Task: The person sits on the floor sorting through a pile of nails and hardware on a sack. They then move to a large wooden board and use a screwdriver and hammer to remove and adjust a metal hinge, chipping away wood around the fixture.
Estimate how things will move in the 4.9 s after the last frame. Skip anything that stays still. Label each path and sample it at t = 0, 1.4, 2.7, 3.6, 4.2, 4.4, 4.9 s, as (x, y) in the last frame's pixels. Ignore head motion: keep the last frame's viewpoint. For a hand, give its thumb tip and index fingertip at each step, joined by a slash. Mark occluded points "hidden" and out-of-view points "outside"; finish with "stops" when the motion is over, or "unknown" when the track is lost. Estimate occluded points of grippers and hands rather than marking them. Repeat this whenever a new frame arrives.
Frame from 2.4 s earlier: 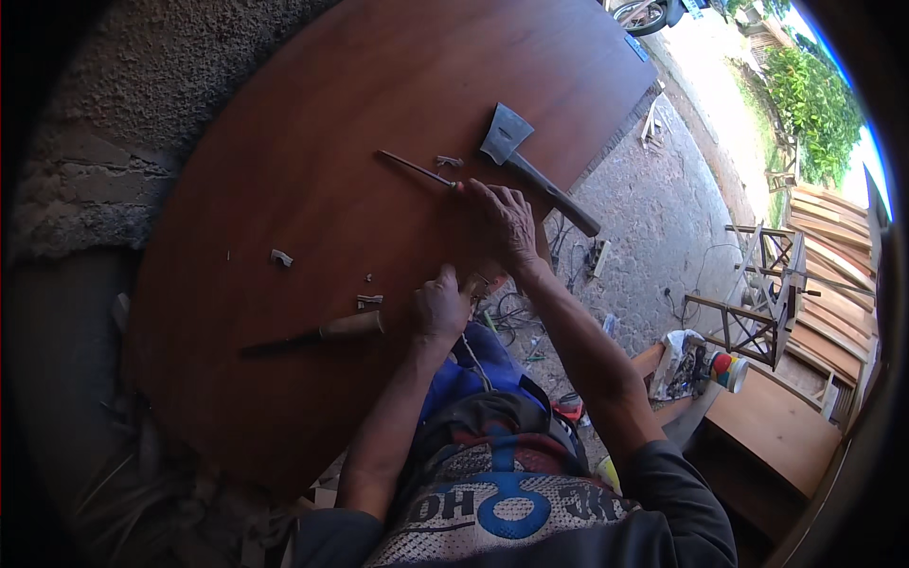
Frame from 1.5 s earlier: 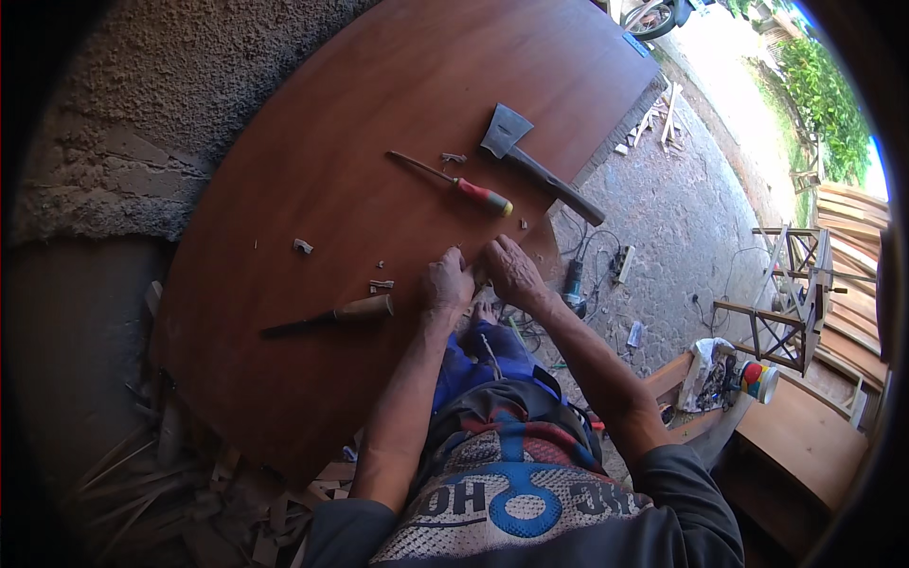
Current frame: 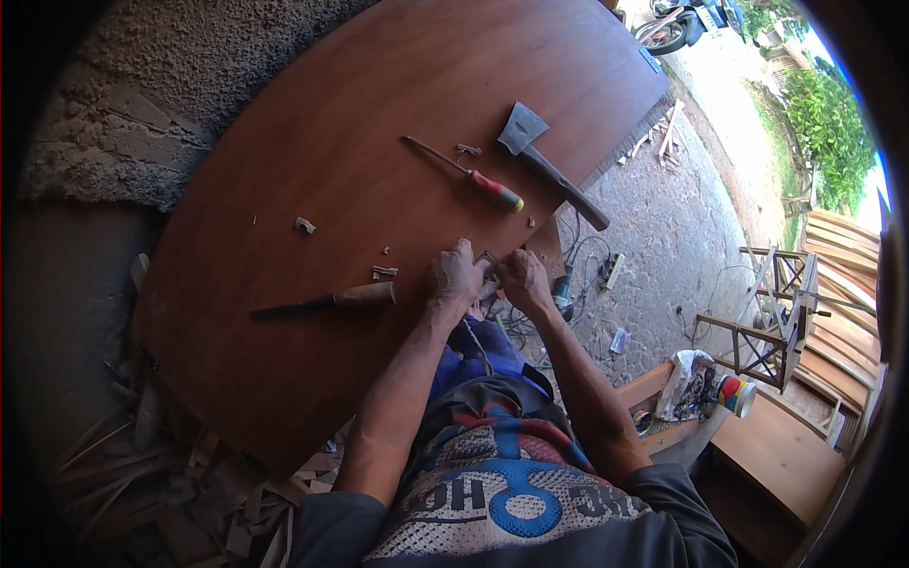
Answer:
red-handled screwdriver: (470, 175) (470, 175) (467, 173) (556, 253) (557, 270) (541, 260) (580, 273)
left hand: (486, 263)/(468, 259) (488, 266)/(463, 256) (487, 265)/(463, 250) (484, 261)/(464, 257) (484, 260)/(464, 258) (484, 258)/(464, 249) (497, 269)/(494, 262)
right hand: (500, 266)/(506, 265) (497, 271)/(501, 270) (504, 209)/(498, 194) (521, 262)/(530, 248) (517, 260)/(529, 248) (509, 266)/(521, 253) (546, 273)/(553, 260)

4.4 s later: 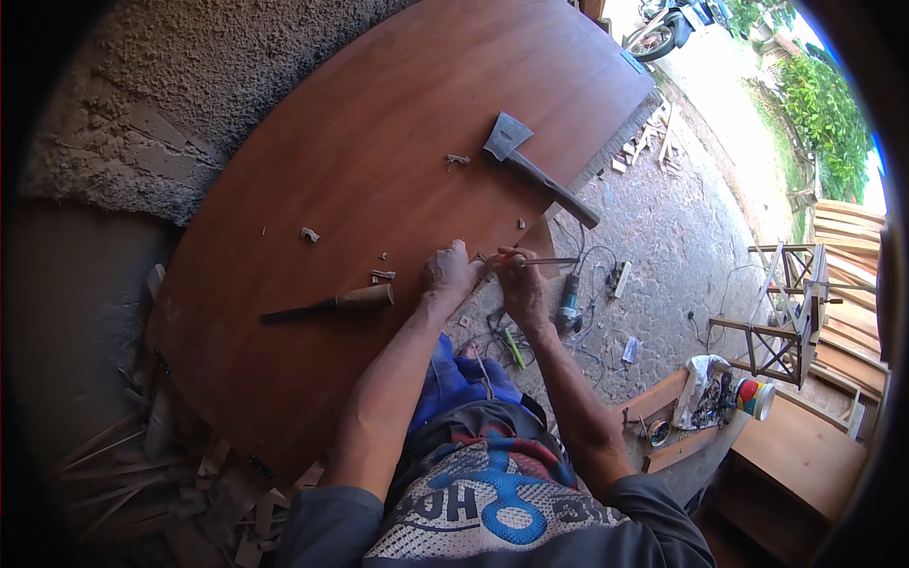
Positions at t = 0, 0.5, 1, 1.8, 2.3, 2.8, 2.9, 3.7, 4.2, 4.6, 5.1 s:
red-handled screwdriver: (531, 261) (570, 271) (573, 270) (527, 293) (519, 285) (514, 282) (514, 281) (510, 274) (511, 274) (518, 279) (517, 280)
metal hinge: (481, 263) hidden hidden (489, 277) (490, 279) stops
left hand: (479, 265)/(459, 258) (492, 274)/(489, 269) (494, 275)/(488, 266) (507, 278)/(520, 285) (507, 278)/(519, 286) (509, 277)/(517, 285) (510, 277)/(517, 285) (507, 274)/(514, 285) (510, 275)/(516, 285) stops
right hand: (500, 269)/(510, 256) (535, 272)/(542, 259) (544, 290)/(549, 275) (556, 324)/(532, 292) (549, 317)/(527, 282) (531, 306)/(521, 275) (529, 306)/(517, 275) (531, 297)/(522, 272) (527, 295)/(521, 269) (527, 287)/(540, 283) (532, 289)/(532, 286)

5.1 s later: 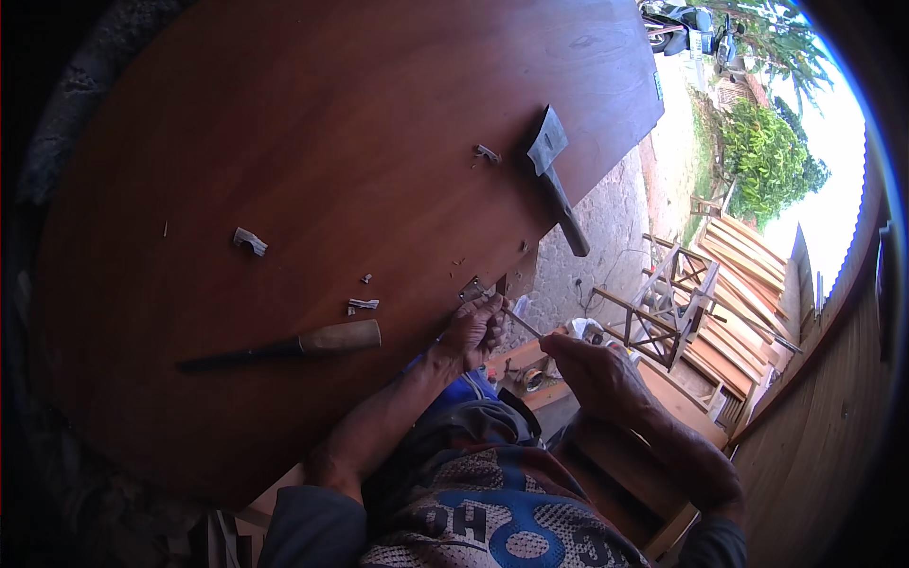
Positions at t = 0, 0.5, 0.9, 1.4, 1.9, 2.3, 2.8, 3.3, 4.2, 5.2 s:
right hand: (564, 360)/(552, 344) (562, 355)/(550, 345) (556, 381)/(553, 340) (561, 351)/(551, 340) (554, 355)/(546, 333) (553, 354)/(548, 342) (552, 351)/(547, 345) (554, 349)/(548, 344) (558, 376)/(563, 328) (554, 354)/(553, 329)

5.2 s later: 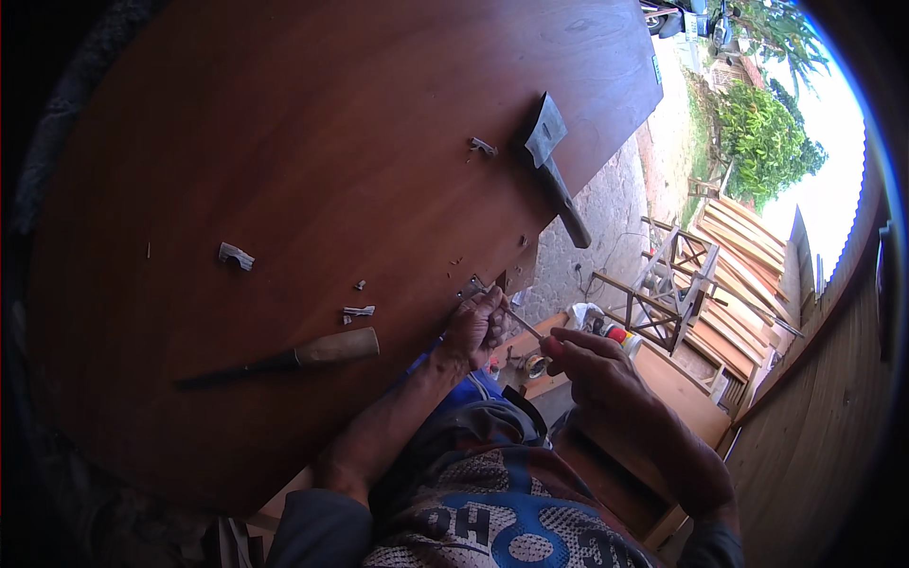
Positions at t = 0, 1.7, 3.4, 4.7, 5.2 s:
red-handled screwdriver: (544, 341) (568, 332) (572, 328) (549, 344) (548, 338)
metal hinge: (472, 288) (463, 272) (463, 270) (470, 285) (470, 286)
left hand: (496, 288)/(502, 306) (465, 284)/(459, 283) (461, 271)/(451, 270) (496, 296)/(504, 304) (496, 295)/(504, 303)
right hand: (559, 357)/(558, 328) (585, 356)/(565, 334) (529, 316)/(547, 308) (581, 381)/(565, 350) (585, 375)/(565, 346)

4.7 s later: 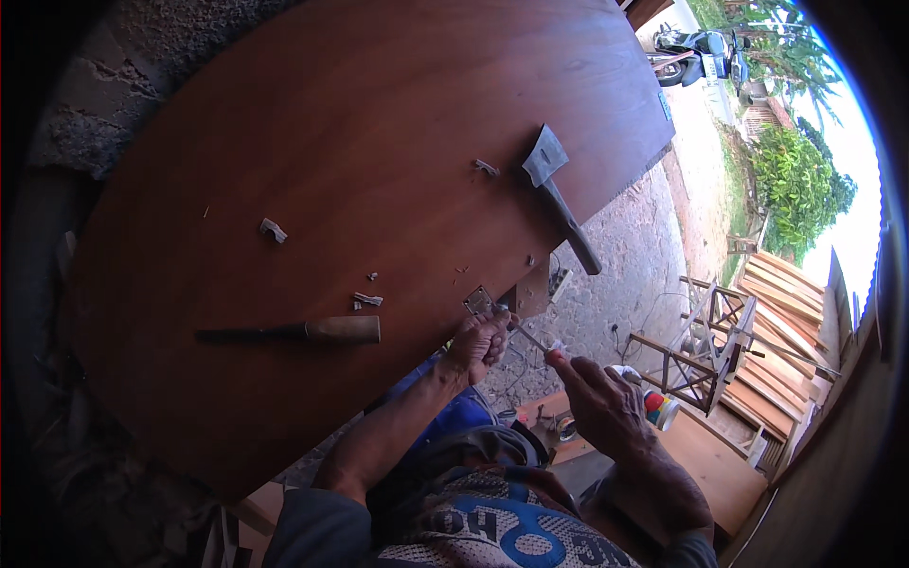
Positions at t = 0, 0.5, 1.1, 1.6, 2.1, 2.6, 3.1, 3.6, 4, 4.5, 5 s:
red-handled screwdriver: (547, 351) (543, 340) (537, 337) (538, 343) (538, 345) (536, 344) (542, 346) (536, 347) (528, 340) (530, 353) (532, 355)
right hand: (581, 393)/(561, 355) (581, 381)/(558, 347) (561, 372)/(546, 341) (563, 385)/(548, 347) (552, 391)/(551, 342) (559, 389)/(547, 343) (570, 386)/(550, 347) (543, 373)/(543, 337) (534, 384)/(541, 331) (542, 382)/(546, 342) (551, 353)/(542, 356)

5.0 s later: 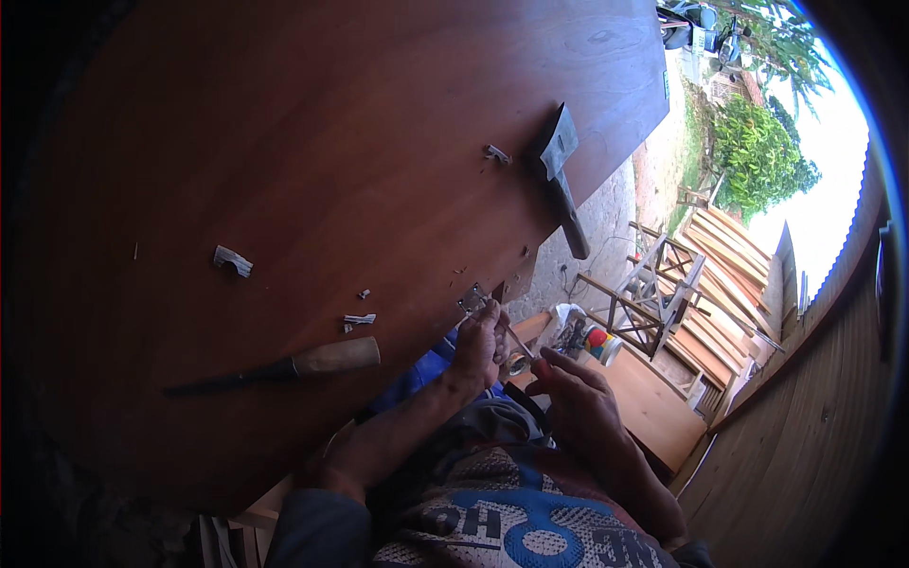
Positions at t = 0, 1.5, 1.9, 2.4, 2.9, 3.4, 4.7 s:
right hand: (556, 364)/(540, 357) (548, 374)/(540, 351) (561, 362)/(546, 354) (553, 360)/(540, 352) (557, 355)/(540, 357) (555, 366)/(544, 348) (536, 394)/(542, 355)

